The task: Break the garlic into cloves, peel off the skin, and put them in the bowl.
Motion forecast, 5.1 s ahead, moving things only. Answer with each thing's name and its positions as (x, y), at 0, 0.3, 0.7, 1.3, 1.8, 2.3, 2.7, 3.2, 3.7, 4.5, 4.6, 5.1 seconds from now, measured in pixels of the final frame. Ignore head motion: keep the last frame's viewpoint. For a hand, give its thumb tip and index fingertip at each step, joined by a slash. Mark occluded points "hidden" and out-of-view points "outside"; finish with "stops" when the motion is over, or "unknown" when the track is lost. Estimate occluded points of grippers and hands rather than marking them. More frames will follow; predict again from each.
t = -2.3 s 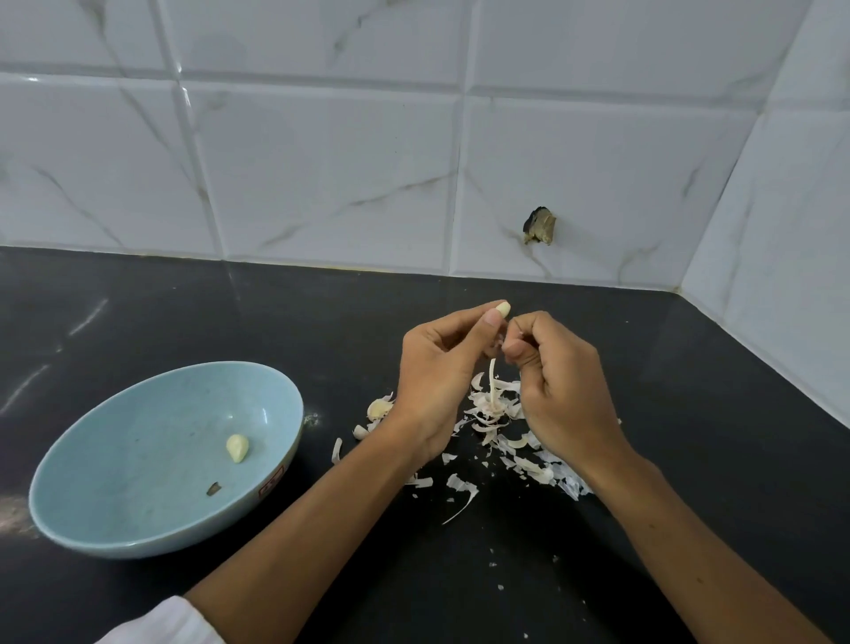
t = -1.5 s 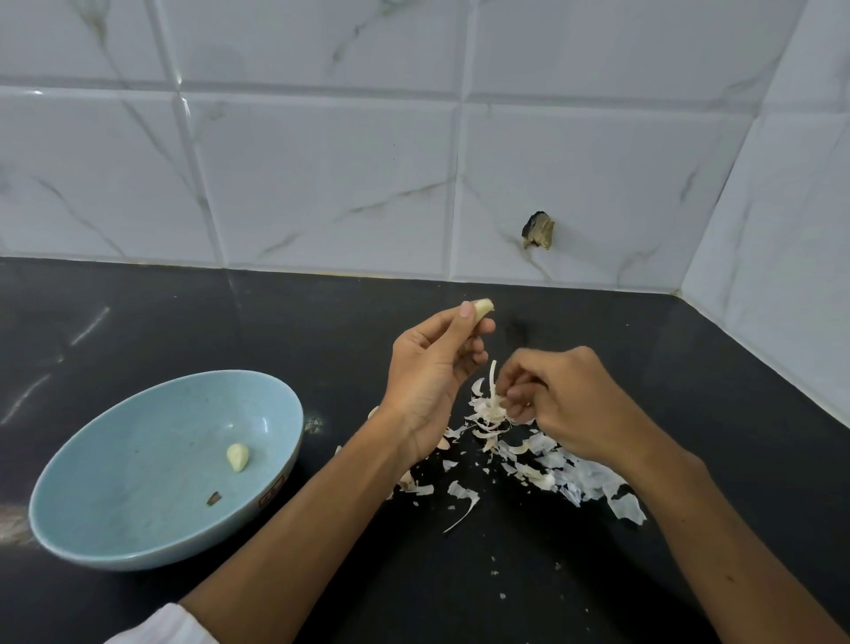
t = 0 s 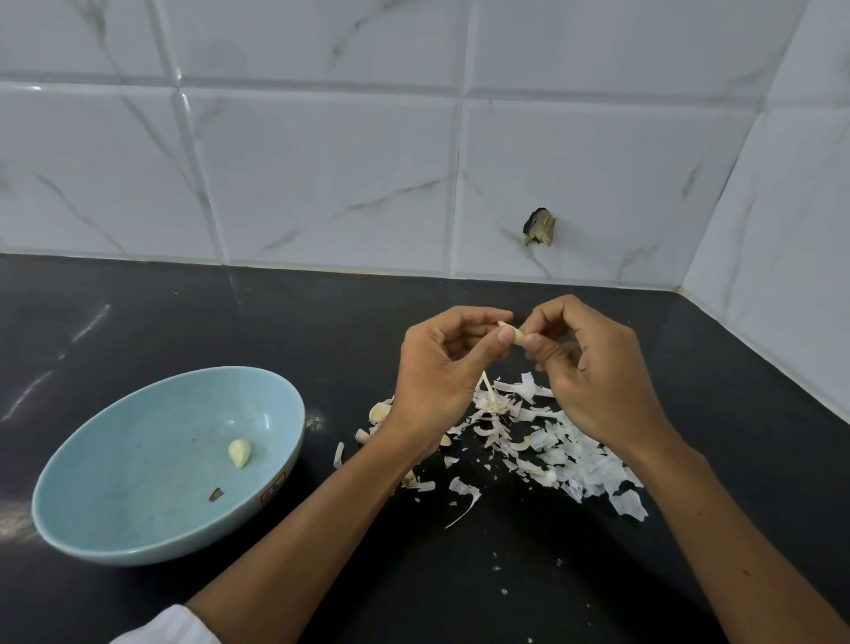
slender garlic clove: (513, 333) (519, 326) (520, 328) (523, 330) (498, 319) (481, 311) (484, 316) (491, 320) (510, 335) (427, 370) (367, 378) (246, 420)
left hand: (509, 336)/(509, 317) (515, 336)/(514, 322) (508, 333)/(513, 320) (519, 344)/(518, 331) (498, 327)/(500, 314) (471, 317)/(481, 298) (474, 321)/(482, 308) (479, 329)/(481, 315) (493, 339)/(500, 329) (309, 324)/(315, 337) (258, 331)/(260, 341) (212, 373)/(216, 383)
right hand: (518, 335)/(522, 334) (512, 343)/(524, 314) (525, 325)/(527, 317) (530, 323)/(527, 329) (528, 331)/(521, 337) (541, 341)/(524, 344) (539, 381)/(532, 376) (555, 352)/(521, 343) (513, 340)/(511, 327) (438, 368)/(437, 361) (379, 376)/(377, 371) (232, 409)/(244, 400)

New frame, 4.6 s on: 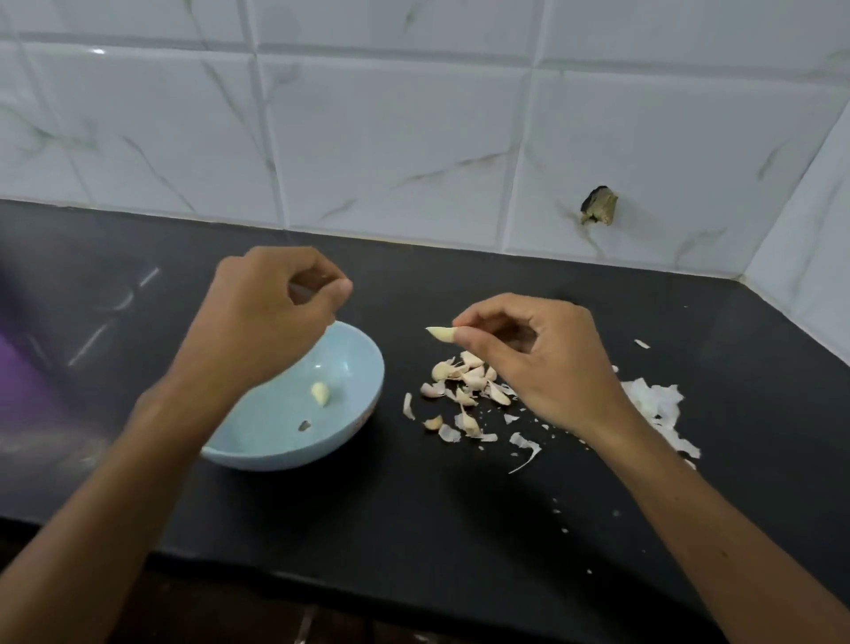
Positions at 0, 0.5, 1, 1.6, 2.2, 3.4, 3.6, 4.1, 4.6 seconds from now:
slender garlic clove: (442, 333) (324, 366) (332, 382) stops
left hand: (350, 283)/(352, 292) (296, 322)/(299, 331) (317, 317)/(321, 324) (474, 291)/(478, 293) (525, 264)/(535, 266) (517, 297)/(536, 293) (519, 297)/(537, 292) (560, 303)/(561, 307) (566, 310)/(562, 305)
right hand: (457, 331)/(454, 327) (316, 355)/(325, 348) (411, 308)/(402, 312) (515, 351)/(504, 350) (500, 374)/(509, 380) (543, 458)/(530, 437) (532, 430)/(530, 427) (582, 300)/(584, 299) (572, 306)/(572, 294)

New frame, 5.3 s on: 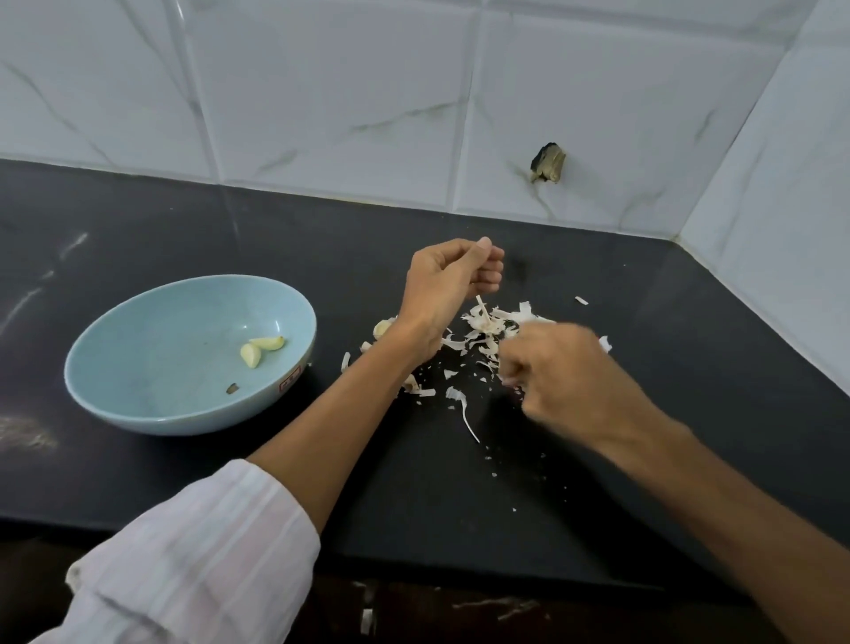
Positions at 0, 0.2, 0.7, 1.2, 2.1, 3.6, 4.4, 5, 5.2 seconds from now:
left hand: (482, 244)/(498, 261) (480, 226)/(501, 255) (478, 225)/(507, 253) (509, 254)/(522, 244) (518, 269)/(520, 275) (503, 257)/(512, 253) (520, 258)/(512, 254) (530, 272)/(521, 270) (530, 272)/(521, 271)
right hand: (537, 377)/(521, 380) (531, 399)/(513, 402) (517, 406)/(498, 413) (529, 260)/(516, 253) (537, 258)/(532, 257) (511, 281)/(508, 288) (536, 269)/(529, 260) (535, 258)/(532, 254) (534, 261)/(536, 261)

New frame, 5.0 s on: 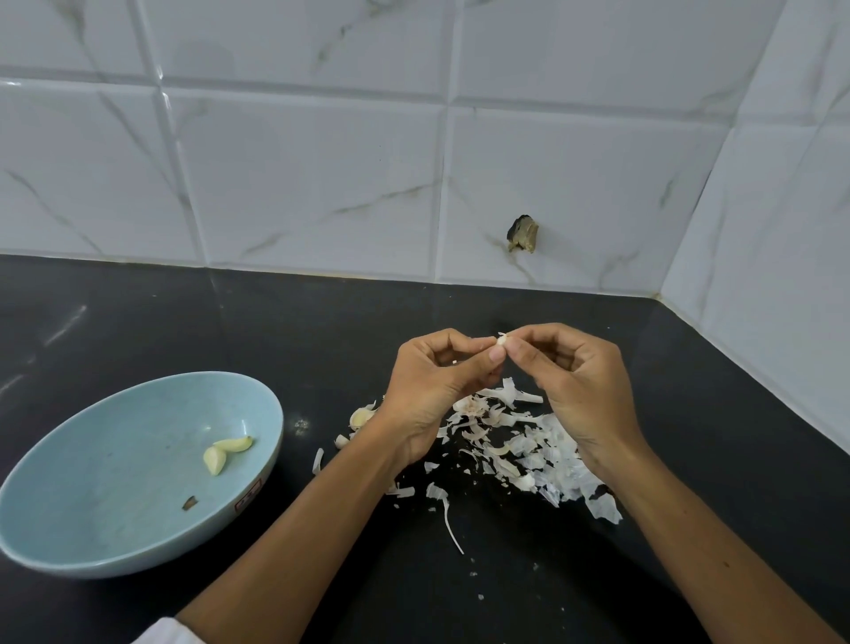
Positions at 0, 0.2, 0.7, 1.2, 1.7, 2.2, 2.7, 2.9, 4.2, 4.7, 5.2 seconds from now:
small garlic clove: (502, 341) (502, 341) (502, 345) (470, 319) (484, 329) (509, 343) (519, 357) (517, 359) (491, 333) (494, 336) (511, 348)
left hand: (505, 357)/(497, 353) (504, 357)/(497, 354) (508, 356)/(500, 340) (470, 328)/(476, 319) (488, 343)/(482, 328) (504, 356)/(504, 339) (511, 363)/(508, 334) (512, 367)/(507, 337) (494, 344)/(491, 325) (498, 343)/(495, 328) (511, 360)/(509, 339)
right hand: (509, 341)/(506, 336) (509, 343)/(511, 343) (508, 351)/(508, 352) (476, 397)/(483, 396) (519, 353)/(508, 343) (511, 343)/(514, 338) (517, 358)/(525, 357) (523, 359)/(526, 362) (496, 388)/(512, 383) (511, 354)/(514, 361) (519, 340)/(519, 338)

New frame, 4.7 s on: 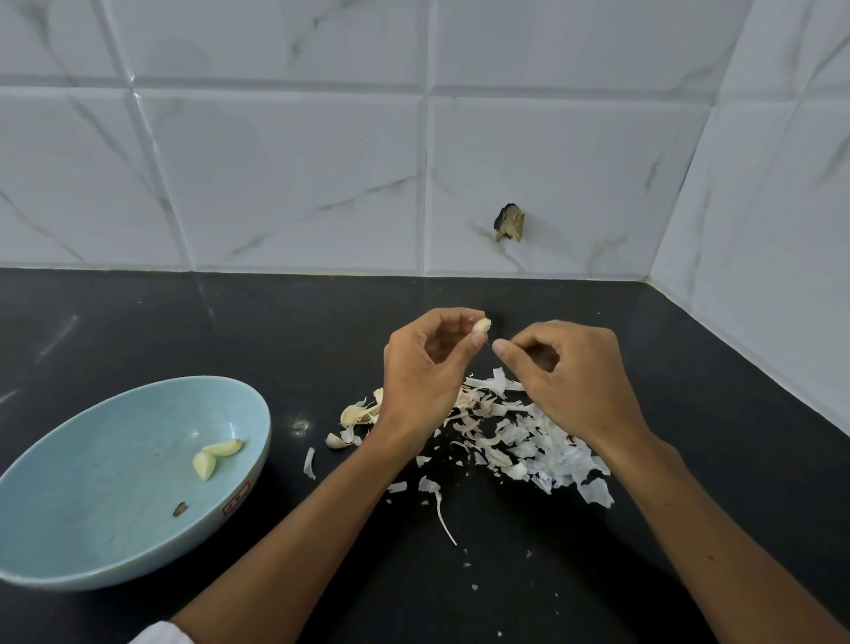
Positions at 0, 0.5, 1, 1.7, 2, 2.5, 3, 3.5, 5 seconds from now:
small garlic clove: (481, 327) (498, 338) (499, 341) (486, 349) (455, 331) (456, 335) (474, 336) (491, 337) (484, 315)
left hand: (485, 333)/(482, 319) (499, 349)/(496, 329) (501, 354)/(496, 327) (485, 344)/(483, 331) (453, 324)/(455, 316) (450, 328)/(448, 317) (472, 334)/(478, 319) (487, 338)/(490, 323) (476, 318)/(478, 309)
right hand: (499, 344)/(502, 351) (505, 329)/(506, 327) (506, 343)/(504, 344) (492, 360)/(491, 362) (486, 380)/(483, 380) (498, 375)/(482, 369) (474, 350)/(480, 343) (495, 332)/(500, 330) (483, 330)/(492, 331)

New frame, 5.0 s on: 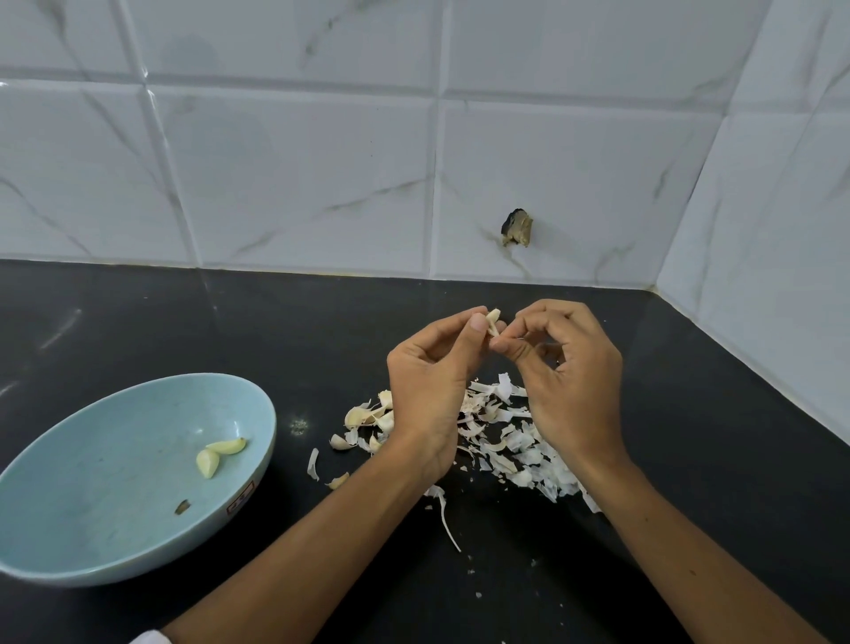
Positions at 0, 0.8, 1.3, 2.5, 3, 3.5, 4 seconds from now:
small garlic clove: (493, 320) (468, 320) (491, 331) (504, 342) (492, 337) (505, 326) (500, 330)
left hand: (485, 323)/(487, 314) (466, 322)/(466, 311) (485, 331)/(490, 314) (499, 340)/(504, 324) (485, 334)/(480, 320) (496, 339)/(499, 324) (489, 338)/(496, 326)
right hand: (492, 334)/(500, 336) (511, 327)/(519, 323) (515, 327)/(516, 312) (516, 343)/(513, 348) (502, 340)/(493, 317) (518, 324)/(510, 318) (515, 326)/(505, 322)

